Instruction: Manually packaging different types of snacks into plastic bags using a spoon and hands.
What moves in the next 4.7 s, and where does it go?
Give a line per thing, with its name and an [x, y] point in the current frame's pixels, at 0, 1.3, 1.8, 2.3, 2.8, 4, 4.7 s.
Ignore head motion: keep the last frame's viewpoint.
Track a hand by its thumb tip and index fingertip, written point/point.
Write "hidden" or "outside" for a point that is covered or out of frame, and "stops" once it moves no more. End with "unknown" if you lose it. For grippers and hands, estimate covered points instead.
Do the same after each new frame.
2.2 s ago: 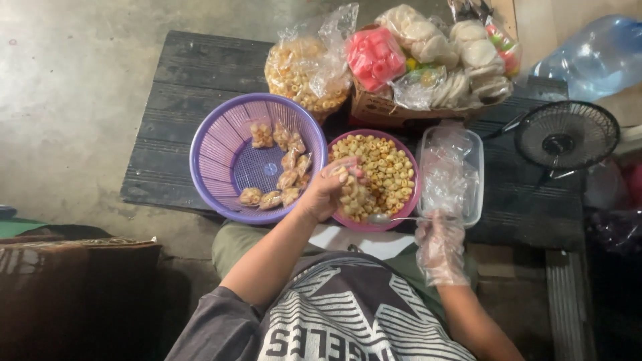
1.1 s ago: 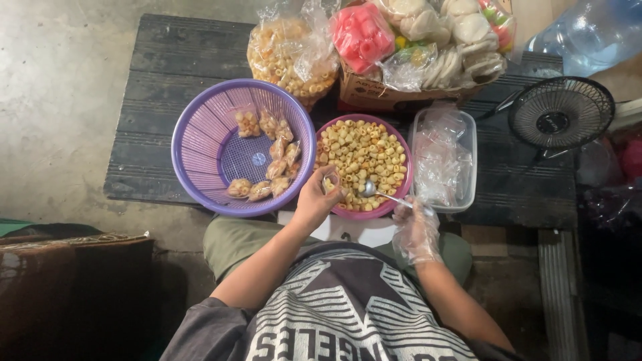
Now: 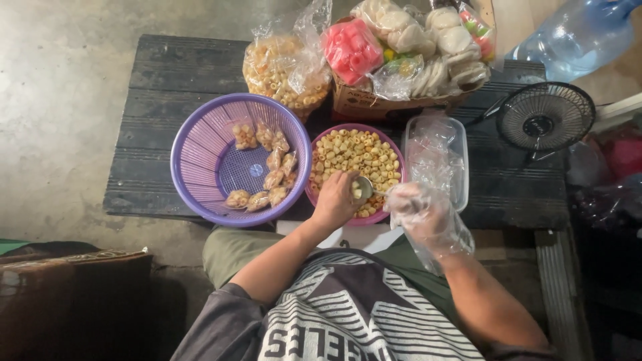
small clear plastic snack bag: [355, 191] [342, 188] [357, 199] [355, 198] [363, 205] [335, 194] [342, 192]
left hand: [364, 201]/[357, 174] [336, 175]/[348, 162] [367, 216]/[368, 183] [365, 217]/[363, 193] [374, 226]/[373, 206] [346, 203]/[338, 189] [350, 204]/[348, 178]
right hand: [400, 189]/[399, 188] [385, 235]/[387, 231] [369, 200]/[372, 187] [365, 207]/[364, 188] [378, 191]/[385, 190] [405, 212]/[404, 201] [437, 201]/[427, 199]

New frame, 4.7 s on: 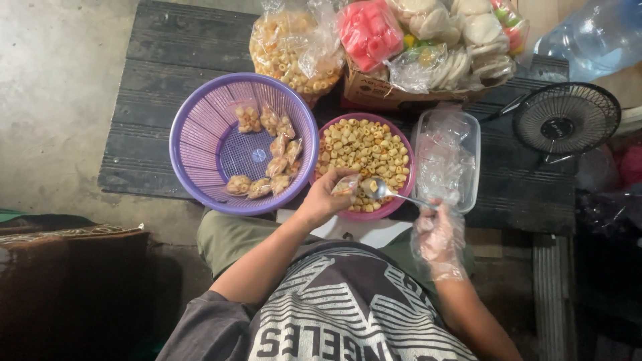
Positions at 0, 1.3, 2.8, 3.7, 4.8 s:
metal spoon: [399, 197] [386, 202] hidden hidden [386, 199]
small clear plastic snack bag: [346, 187] [341, 184] [365, 203] [360, 200] hidden
left hand: [353, 200]/[353, 172] [352, 172]/[351, 165] [378, 226]/[372, 202] [364, 203]/[362, 198] [249, 143]/[241, 119]
right hand: [443, 202]/[433, 199] [411, 206]/[407, 205] [378, 209]/[386, 208] [371, 207]/[372, 197] [428, 219]/[429, 219]

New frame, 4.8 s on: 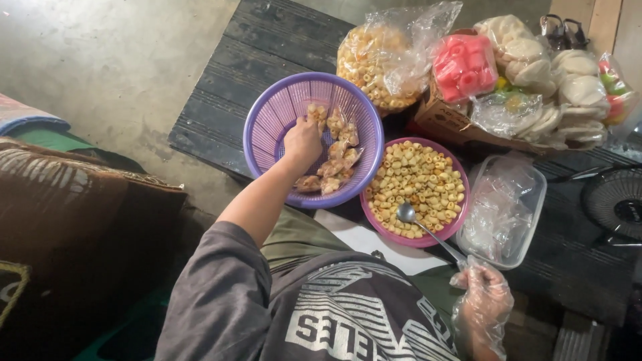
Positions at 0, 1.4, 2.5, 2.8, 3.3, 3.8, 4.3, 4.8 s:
small clear plastic snack bag: hidden [321, 133] [335, 127] stops
small clear plastic snack bag: hidden hidden hidden hidden hidden [487, 223] [496, 228] [426, 219]
left hand: [312, 140]/[311, 116] [320, 136]/[323, 132] [377, 186]/[379, 171] [386, 217]/[393, 202] [382, 216]/[389, 203] [383, 217]/[388, 206] [442, 237]/[443, 193] [441, 254]/[448, 190]
right hand: [472, 264]/[472, 263] [478, 266]/[478, 263] [491, 244]/[506, 241] [461, 216]/[480, 215] [465, 222]/[475, 217] [484, 220]/[486, 220] [495, 242]/[493, 241] [422, 239]/[425, 238]

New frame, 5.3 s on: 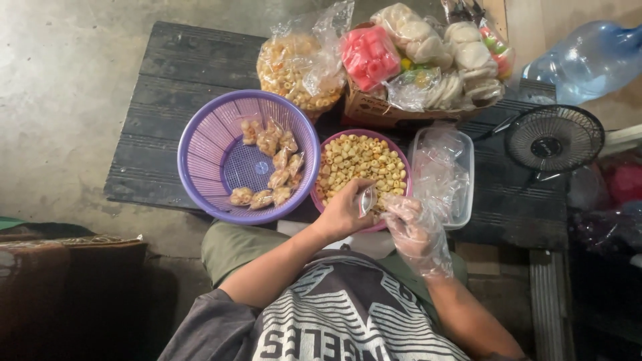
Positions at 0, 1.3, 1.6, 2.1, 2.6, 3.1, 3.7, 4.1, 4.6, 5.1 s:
metal spoon: hidden hidden hidden [385, 215] [394, 208] [408, 168] [422, 218] [411, 210] [398, 207] [395, 211]
small clear plastic snack bag: [367, 202] [370, 211] [364, 216] [330, 185] [329, 193] [323, 198] [330, 206] [331, 205] [340, 207] [341, 204]
left hand: [378, 220]/[374, 180] [368, 217]/[375, 196] [372, 229]/[370, 202] [353, 197]/[335, 171] [351, 206]/[335, 176] [344, 209]/[330, 182] [349, 217]/[335, 189] [352, 219]/[335, 187] [353, 221]/[342, 190] [349, 216]/[340, 190]
right hand: [382, 215]/[384, 205] [372, 239]/[377, 227] [367, 233]/[365, 219] [416, 225]/[419, 219] [410, 206]/[402, 205] [426, 185]/[422, 195] [432, 217]/[436, 220] [425, 208]/[420, 215] [413, 206]/[412, 206] [409, 211]/[407, 210]

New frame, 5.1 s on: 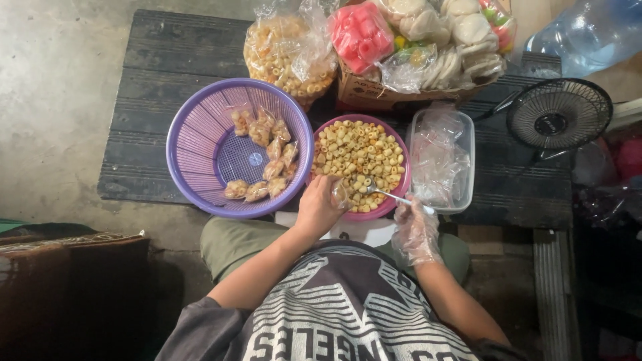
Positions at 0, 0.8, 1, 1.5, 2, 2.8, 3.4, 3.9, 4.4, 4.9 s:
metal spoon: [395, 198] [404, 192] [396, 188] [398, 206] [377, 201] [389, 187] [410, 192] [396, 194] [437, 189] [406, 193]
small clear plastic snack bag: [339, 194] [351, 189] [355, 190] [334, 170] [327, 180] [332, 184] [355, 185] [364, 188] [338, 179] [339, 187]
left hand: [348, 206]/[337, 180] [351, 202]/[348, 178] [353, 202]/[353, 177] [357, 185]/[338, 156] [345, 191]/[331, 163] [346, 194]/[333, 169] [356, 201]/[349, 180] [366, 202]/[361, 177] [355, 190]/[339, 163] [355, 199]/[340, 172]
right hand: [410, 197]/[407, 196] [430, 183]/[419, 190] [407, 181]/[406, 185] [425, 193]/[416, 201] [403, 191]/[396, 194] [407, 185]/[408, 190] [447, 192]/[437, 196] [404, 196]/[405, 203] [453, 192]/[447, 194] [415, 190]/[419, 193]

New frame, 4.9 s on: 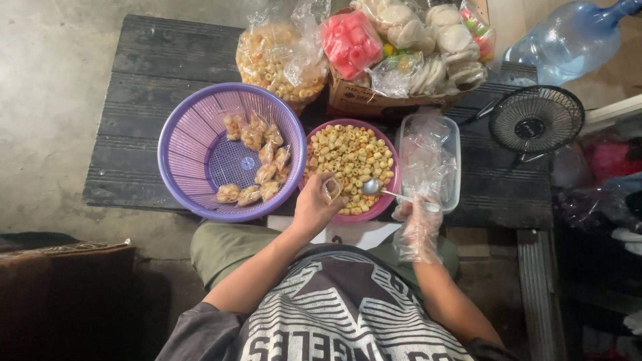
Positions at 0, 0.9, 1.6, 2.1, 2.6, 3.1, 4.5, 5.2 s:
metal spoon: [395, 195] [391, 191] [387, 186] [339, 157] [348, 186] [403, 206] [382, 192] [396, 194]
small clear plastic snack bag: [331, 189] [342, 185] [349, 183] [321, 202] [321, 203] [325, 201] [331, 195] [344, 190]
left hand: [346, 200]/[331, 174] [344, 196]/[338, 173] [355, 197]/[348, 170] [335, 210]/[321, 184] [335, 210]/[321, 187] [338, 211]/[324, 184] [338, 207]/[328, 182] [356, 202]/[344, 176]
right hand: [404, 192]/[408, 195] [417, 191]/[412, 193] [387, 186]/[386, 192] [337, 174]/[340, 168] [354, 209]/[348, 202] [419, 205]/[410, 216] [405, 194]/[400, 194] [402, 204]/[395, 212]

